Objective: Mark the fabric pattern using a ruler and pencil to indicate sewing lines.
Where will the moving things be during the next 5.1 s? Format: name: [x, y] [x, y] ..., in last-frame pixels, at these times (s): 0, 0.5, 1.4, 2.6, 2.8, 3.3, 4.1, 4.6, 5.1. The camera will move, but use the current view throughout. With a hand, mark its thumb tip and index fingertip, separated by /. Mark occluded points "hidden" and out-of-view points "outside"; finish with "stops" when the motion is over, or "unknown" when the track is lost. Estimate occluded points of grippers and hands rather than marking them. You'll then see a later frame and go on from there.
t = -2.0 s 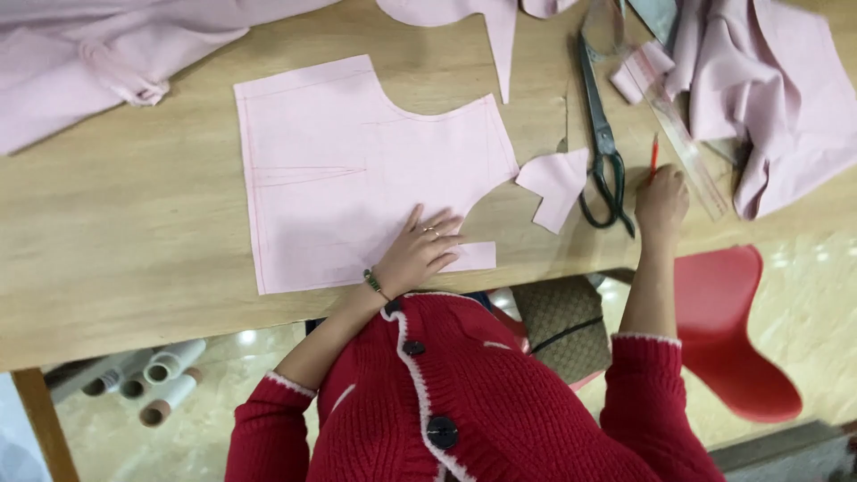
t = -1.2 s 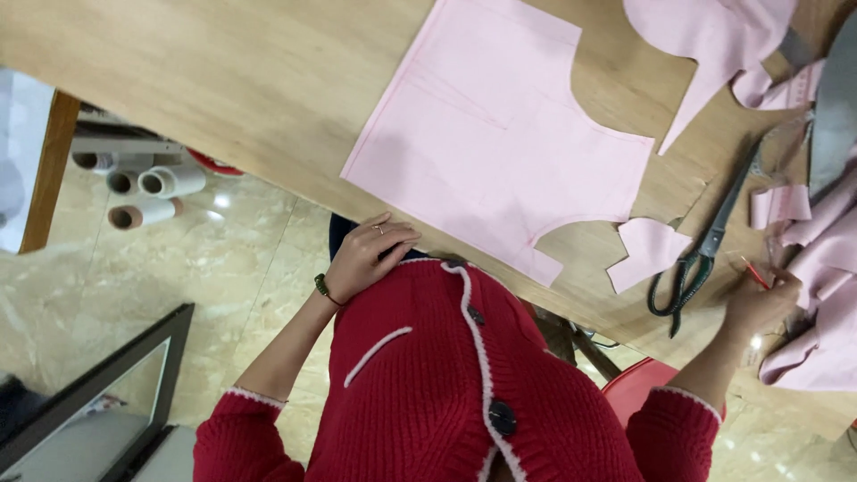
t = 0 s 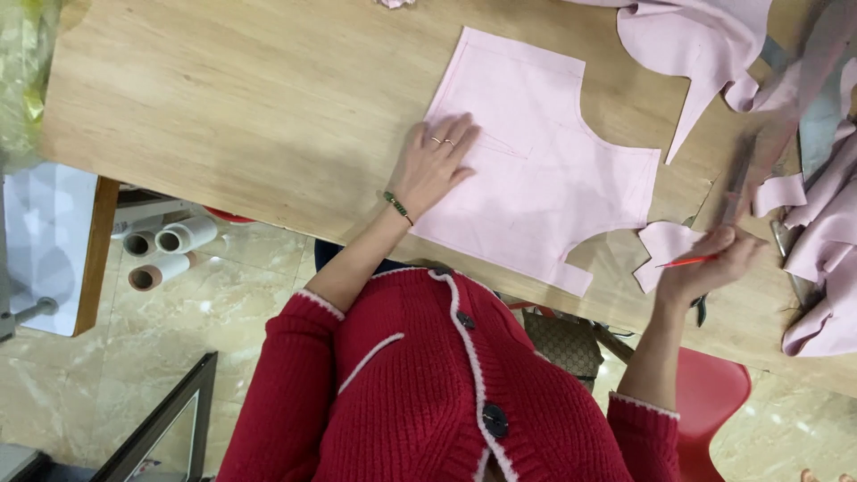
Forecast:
pink fabric bodice pattern piece: [525, 163] [525, 163] [525, 163] [525, 163] [525, 163] [525, 163] [509, 162] [499, 193] [498, 193]
long clear ruler with red markings: [783, 114] [493, 120] [450, 142] [453, 139] [452, 139] [444, 140] [443, 141] [403, 119] [399, 118]
red pencil: [688, 261] [586, 211] [570, 195] [568, 186] [568, 186] [552, 103] [493, 67] [492, 111] [501, 161]
left hand: [475, 170]/[477, 127] [395, 146]/[389, 122] [436, 176]/[432, 133] [437, 174]/[432, 129] [439, 171]/[433, 129] [484, 206]/[487, 158] [492, 220]/[493, 156] [486, 199]/[475, 162] [491, 216]/[484, 177]
right hand: [739, 232]/[718, 225] [586, 167]/[584, 188] [573, 165]/[572, 164] [577, 156]/[579, 165] [577, 156]/[580, 165] [555, 114]/[544, 124] [491, 67]/[503, 97] [497, 122]/[493, 129] [504, 166]/[499, 167]

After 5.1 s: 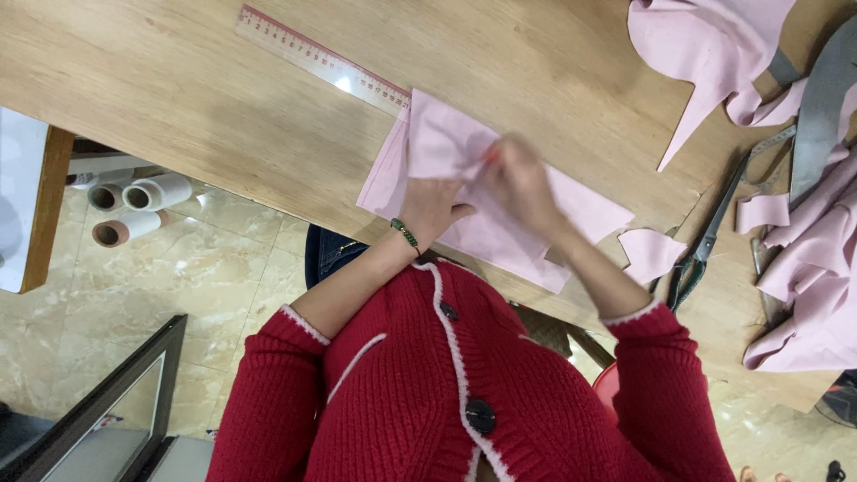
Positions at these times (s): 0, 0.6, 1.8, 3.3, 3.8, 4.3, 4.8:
pink fabric bodice pattern piece: [485, 187] [491, 156] [497, 198] [484, 204] [483, 200] stops
long clear ruler with red markings: [388, 96] [424, 120] [398, 103] stops
red pencil: [490, 157] [572, 60] [460, 169] [476, 73] [442, 55] [550, 116] [460, 45]
left hand: [475, 211]/[472, 170] [480, 210]/[485, 147] [397, 188]/[398, 192] [461, 183]/[467, 138] [463, 206]/[477, 155] stops
right hand: [493, 162]/[488, 163] [556, 90]/[571, 86] [483, 176]/[473, 142] [468, 70]/[452, 90] [432, 51]/[429, 63] [535, 118]/[535, 131] [448, 42]/[442, 47]

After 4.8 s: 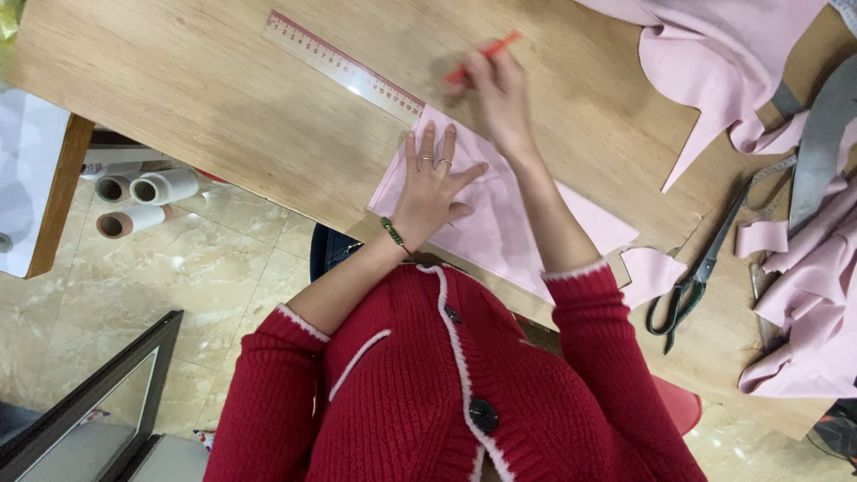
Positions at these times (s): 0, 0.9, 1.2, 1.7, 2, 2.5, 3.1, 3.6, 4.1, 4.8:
pink fabric bodice pattern piece: [487, 208] [538, 173] [529, 168] [529, 168] [529, 168] [523, 171] [493, 116] [493, 116] [493, 116] [482, 123]
long clear ruler with red markings: [404, 106] [404, 106] [441, 133] [501, 167] [482, 201] [488, 197] [445, 272] [445, 272] [444, 271] [443, 262]
red pencil: [482, 58] [571, 262] [541, 231] [454, 289] [452, 286] [624, 232] [600, 198] [571, 171] [573, 175] [437, 304]
left hand: [472, 214]/[487, 168] [554, 89]/[556, 91] [485, 168]/[480, 148] [483, 226]/[521, 177] [484, 218]/[528, 153] [484, 222]/[523, 151] [499, 222]/[520, 157] [516, 192]/[519, 146] [517, 143]/[519, 129] [416, 60]/[452, 86]
right hand: [471, 54]/[464, 59] [568, 262]/[561, 251] [529, 230]/[547, 217] [448, 277]/[453, 278] [449, 278]/[457, 280] [609, 216]/[645, 235] [598, 171]/[558, 160] [572, 155]/[561, 163] [564, 156]/[556, 161] [437, 291]/[436, 288]

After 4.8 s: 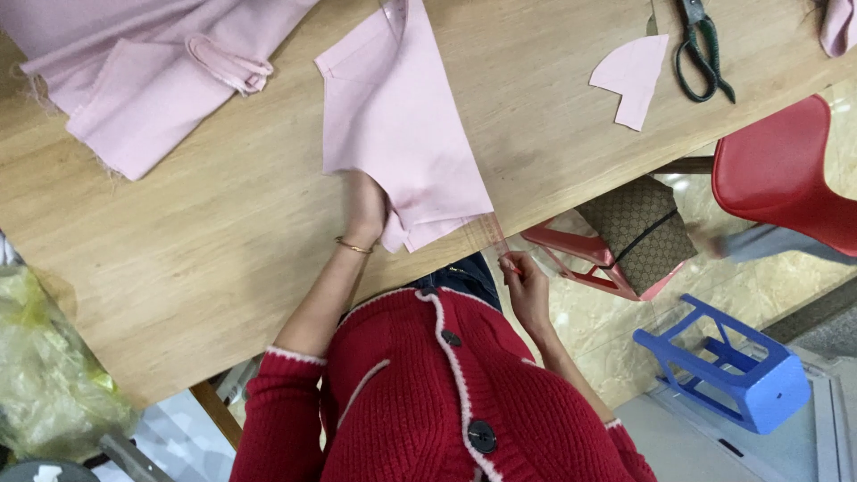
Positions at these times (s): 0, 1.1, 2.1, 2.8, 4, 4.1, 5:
pink fabric bodice pattern piece: [406, 131] [370, 147] [361, 141] stops
long clear ruler with red markings: [489, 228] [578, 59] [467, 128] stops
red pencil: [514, 269] [625, 190] [568, 114] [569, 106] [433, 99] [396, 99] [587, 70]
left hand: [322, 148]/[361, 129] [259, 189]/[226, 185] [414, 163]/[376, 127] [409, 171]/[382, 139] [399, 164]/[382, 138] [409, 164]/[384, 141] [445, 180]/[416, 134]
right hand: [504, 262]/[501, 260] [602, 187]/[624, 157] [544, 136]/[560, 105] [541, 136]/[559, 103] [423, 92]/[420, 110] [388, 92]/[384, 106] [569, 71]/[567, 90]

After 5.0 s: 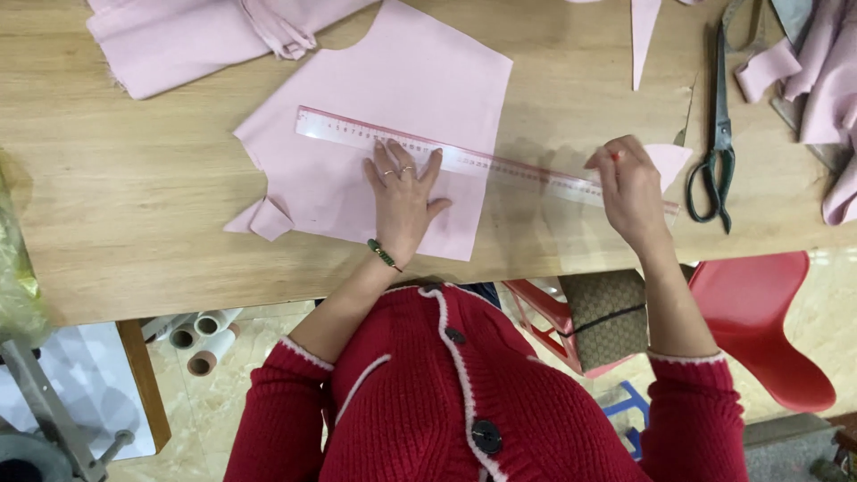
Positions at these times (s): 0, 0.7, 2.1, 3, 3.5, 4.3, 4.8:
pink fabric bodice pattern piece: [383, 138] [383, 138] [392, 124] [488, 120] [454, 156] stops
long clear ruler with red markings: [487, 166] [491, 167] [575, 192] [628, 166] [494, 208] [397, 199] [397, 196]
red pencil: [615, 157] [464, 133] hidden hidden hidden [487, 179] [464, 182]
left hand: [448, 205]/[436, 153] [465, 214]/[454, 167] [448, 204]/[458, 164] [520, 144]/[526, 89] [432, 207]/[400, 148] [316, 204]/[312, 196] [317, 203]/[314, 197]
right hand: [599, 151]/[591, 167] [464, 122]/[454, 127] [591, 233]/[602, 235] [608, 266]/[629, 254] [543, 262]/[556, 234] [519, 166]/[497, 178] [468, 174]/[465, 180]

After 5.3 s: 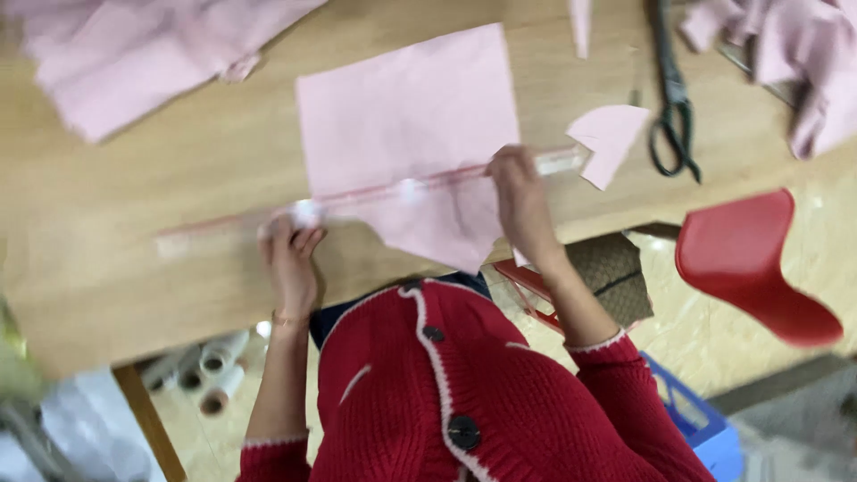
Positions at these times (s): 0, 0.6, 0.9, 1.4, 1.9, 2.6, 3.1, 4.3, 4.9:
pink fabric bodice pattern piece: [415, 150] [415, 150] [415, 150] [418, 149] [429, 149] [467, 160] stops
long clear ruler with red markings: [375, 201] [481, 229] [515, 162] [795, 355] [647, 122] [421, 208] [385, 211] [327, 150] [323, 148]
red pencil: [479, 170] hidden hidden hidden hidden [560, 211] hidden [496, 181] [492, 181]
left hand: [284, 220]/[281, 223] [400, 143]/[412, 146] [453, 189]/[467, 147] [455, 183]/[465, 137] [463, 170]/[452, 117] [358, 219]/[360, 179] [294, 200]/[298, 206] [280, 134]/[268, 127] [278, 132]/[267, 132]
right hand: [494, 169]/[489, 177] [500, 285]/[519, 255] [509, 286]/[541, 259] outside [593, 231]/[629, 211] [487, 233]/[487, 210] [510, 196]/[502, 174] [489, 175]/[491, 180] [479, 177]/[483, 181]

